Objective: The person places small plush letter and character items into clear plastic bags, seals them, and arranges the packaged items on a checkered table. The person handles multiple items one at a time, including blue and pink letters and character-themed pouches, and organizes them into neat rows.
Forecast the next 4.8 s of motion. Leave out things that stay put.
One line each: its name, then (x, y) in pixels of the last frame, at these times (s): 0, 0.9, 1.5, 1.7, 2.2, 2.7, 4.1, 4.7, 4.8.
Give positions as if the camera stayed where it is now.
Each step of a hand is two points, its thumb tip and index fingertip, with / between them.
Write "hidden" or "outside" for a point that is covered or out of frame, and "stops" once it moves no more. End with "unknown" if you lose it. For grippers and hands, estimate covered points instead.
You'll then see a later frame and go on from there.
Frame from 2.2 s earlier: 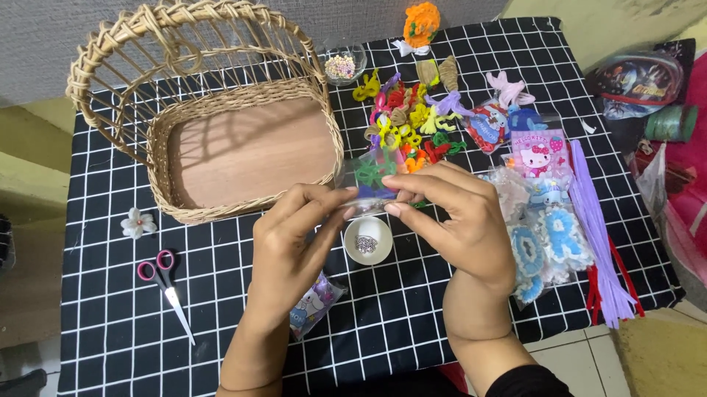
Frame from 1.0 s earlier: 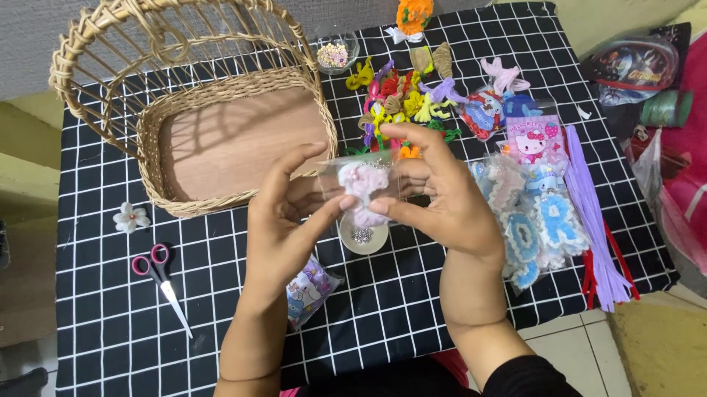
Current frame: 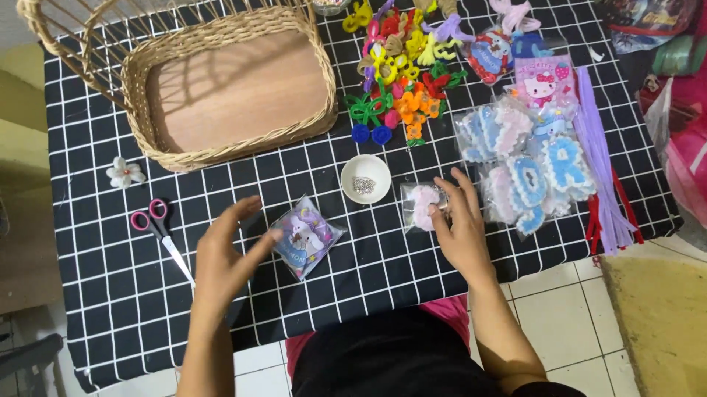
purple Cinnamoroll pouch: (304, 237) (302, 234) (360, 237) (365, 241) (378, 236) (374, 239) (295, 245) (288, 242) (288, 242)
left hand: (286, 236)/(258, 198) (299, 242)/(290, 224) (358, 249)/(335, 208) (353, 237)/(349, 217) (361, 245)/(361, 236) (344, 232)/(346, 225) (287, 243)/(259, 208) (223, 229)/(204, 218) (218, 231)/(203, 220)
right hand: (432, 207)/(436, 180) (414, 217)/(420, 209) (371, 251)/(370, 218) (380, 246)/(370, 218) (398, 226)/(399, 220) (406, 246)/(428, 208) (563, 81)/(564, 42) (499, 58)/(515, 37) (483, 65)/(515, 51)

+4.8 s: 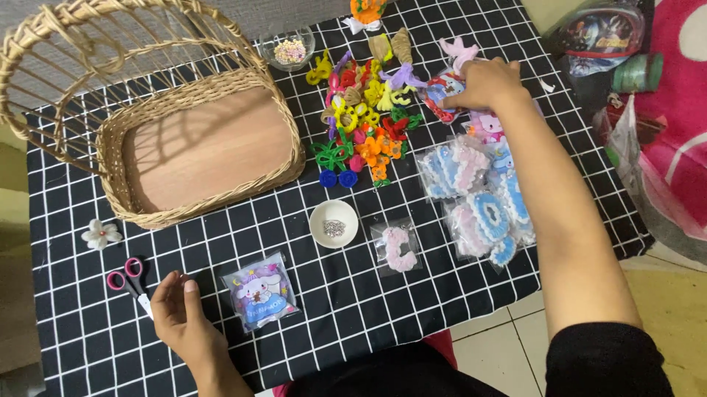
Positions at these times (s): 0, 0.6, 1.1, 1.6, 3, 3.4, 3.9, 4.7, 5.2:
red Cinnamoroll pouch: (445, 95) (440, 88) (413, 79) (302, 317) (307, 306) stops
pink Hello Kitty bag: (485, 125) (485, 125) (485, 125) (485, 125) (519, 31) (468, 107) (492, 42) (323, 203) (341, 224)
blue plush bear with bow: (476, 89) (476, 89) (476, 89) (476, 89) (476, 89) (473, 74) outside (347, 134) (377, 95)
left hand: (188, 286)/(173, 277) (185, 289)/(172, 281) (189, 290)/(178, 280) (187, 297)/(176, 287) (176, 288)/(169, 282) (176, 291)/(169, 285) (169, 267)/(160, 260) (301, 188)/(300, 183) (318, 193)/(320, 206)
right hand: (438, 105)/(467, 89) (440, 105)/(459, 68) (432, 81)/(428, 51) (312, 314)/(296, 301) (548, 24)/(555, 9) (481, 92)/(479, 83) (519, 25)/(536, 21) (418, 138)/(398, 123) (438, 112)/(436, 94)

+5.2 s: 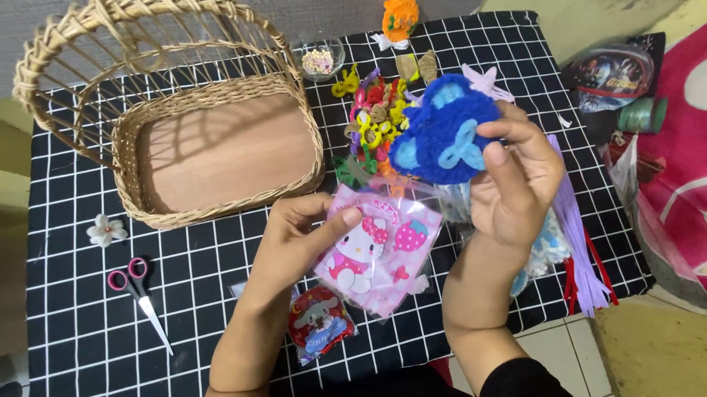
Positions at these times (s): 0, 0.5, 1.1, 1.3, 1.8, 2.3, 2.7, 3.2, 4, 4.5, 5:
pink Hello Kitty bag: (373, 248) (371, 259) (360, 254) (360, 252) (356, 242) (351, 247) (353, 236) (357, 226) (342, 195) (342, 212) (332, 201)
blue plush bear with bow: (446, 132) (418, 183) (455, 149) (453, 137) (392, 178) (391, 196) (383, 194) (376, 204) (370, 177) (359, 209) (346, 200)
left hand: (357, 217)/(357, 229) (360, 229)/(353, 239) (354, 236)/(348, 239) (353, 235)/(343, 241) (354, 224)/(342, 233) (352, 223)/(348, 219) (352, 220)/(351, 195) (349, 209)/(343, 181) (340, 191)/(340, 164) (346, 210)/(327, 159) (333, 203)/(314, 158)
right hand: (492, 150)/(490, 131) (453, 180)/(445, 173) (465, 167)/(474, 114) (457, 163)/(465, 112) (414, 194)/(431, 141) (405, 200)/(426, 195) (404, 196)/(417, 166) (419, 216)/(411, 188) (404, 185)/(414, 165) (406, 215)/(402, 211) (395, 220)/(391, 207)

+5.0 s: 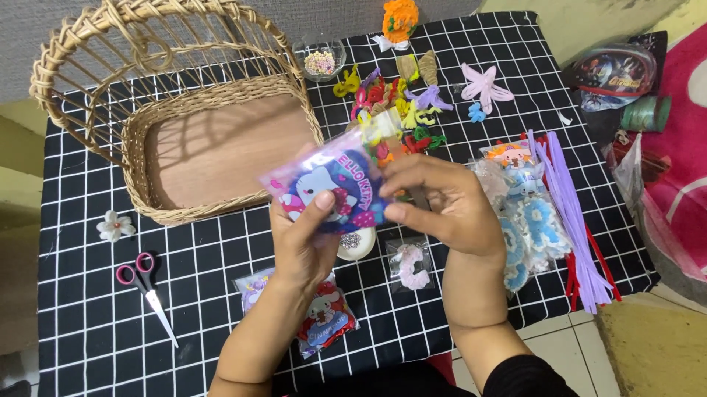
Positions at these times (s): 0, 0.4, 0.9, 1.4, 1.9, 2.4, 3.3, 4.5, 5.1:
pink Hello Kitty bag: (329, 187) (385, 197) (356, 191) (353, 188) (318, 196) (335, 196) (285, 249) (290, 252) (290, 252)
blue plush bear with bow: (342, 187) (385, 192) (356, 186) (353, 184) (319, 192) (336, 192) (290, 247) stops
left hand: (331, 193)/(314, 150) (352, 209)/(350, 163) (315, 167)/(320, 160) (304, 170)/(283, 139) (275, 168)/(284, 161) (295, 183)/(305, 171) (275, 243)/(270, 229) (269, 237)/(248, 227) (257, 234)/(245, 225)
right hand: (391, 208)/(387, 196) (413, 168)/(429, 129) (394, 159)/(406, 124) (380, 158)/(377, 149) (345, 200)/(348, 167) (360, 195)/(359, 184) (298, 228)/(292, 208) (529, 141)/(516, 134) (519, 163)/(511, 148)

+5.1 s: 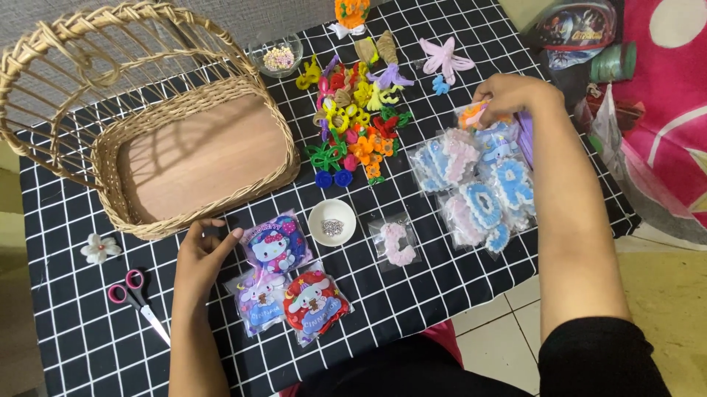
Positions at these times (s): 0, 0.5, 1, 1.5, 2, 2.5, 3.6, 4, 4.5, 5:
purple Cinnamoroll pouch: (261, 300) (261, 300) (261, 300) (261, 300) (261, 300) (261, 300) (249, 294) (244, 294) stops
red Cinnamoroll pouch: (315, 303) (315, 303) (315, 303) (315, 303) (315, 303) (315, 303) (281, 312) (279, 312) (277, 303) (285, 295)
orange Cinnamoroll pouch: (475, 115) (490, 62) (413, 110) (396, 229) (367, 312) (346, 303) (332, 288) (337, 283) (344, 277) (347, 276)
left hand: (238, 232)/(225, 226) (235, 229)/(228, 228) (227, 226)/(225, 231) (221, 226)/(219, 228) (219, 227)/(218, 229) (228, 245)/(218, 236) (252, 323)/(235, 289) (268, 341)/(246, 278) (257, 318)/(226, 272) (259, 304)/(231, 261)
right hand: (485, 126)/(476, 112) (490, 65)/(500, 49) (430, 126)/(416, 83) (415, 227)/(412, 190) (379, 315)/(381, 266) (351, 300)/(354, 263) (310, 342)/(301, 312) (295, 343)/(285, 314) (294, 326)/(278, 305) (297, 319)/(286, 296)

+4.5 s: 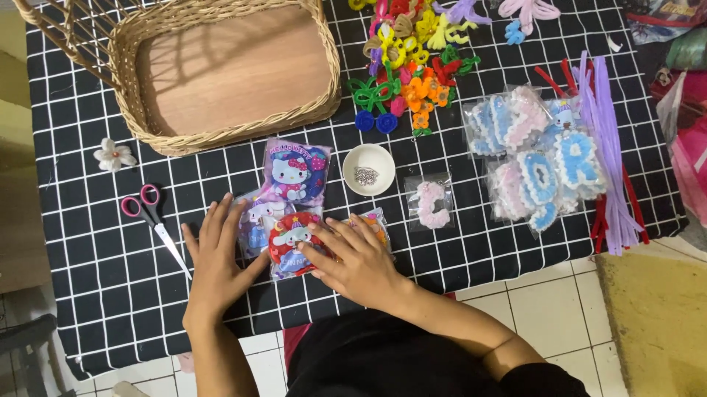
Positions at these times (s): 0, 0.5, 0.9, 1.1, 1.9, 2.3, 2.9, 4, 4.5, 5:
pink plush letter C in clear bag: (430, 204) (430, 204) (430, 204) (430, 204) (430, 204) (430, 204) (435, 200) (451, 185) stops
red Cinnamoroll pouch: (296, 244) (304, 237) (318, 232) stops
orange Cinnamoroll pouch: (370, 229) (373, 229) (378, 222) (372, 231) (381, 229) (378, 219) stops
small white bowl of metal pieces: (368, 170) (368, 170) (368, 170) (368, 170) (368, 170) (368, 170) (368, 170) (369, 163) (410, 115) (435, 78)
orange pipe-cleaner flowers: (423, 95) (423, 95) (423, 95) (423, 95) (423, 95) (423, 95) (423, 95) (423, 95) (418, 76) (435, 47)
left hand: (273, 256)/(247, 203) (280, 242)/(254, 193) (298, 237)/(278, 193) (297, 241)/(283, 201) (321, 263)/(313, 226) (320, 261)/(312, 227) (265, 246)/(238, 221) (256, 240)/(231, 219) stops
right hand: (312, 270)/(299, 246) (316, 264)/(308, 239) (330, 265)/(324, 236) (340, 276)/(333, 245) (376, 260)/(372, 244) (373, 244)/(370, 231) (424, 216)/(430, 198) (367, 191)/(368, 142) (396, 143)/(404, 86) (418, 109)/(434, 54)

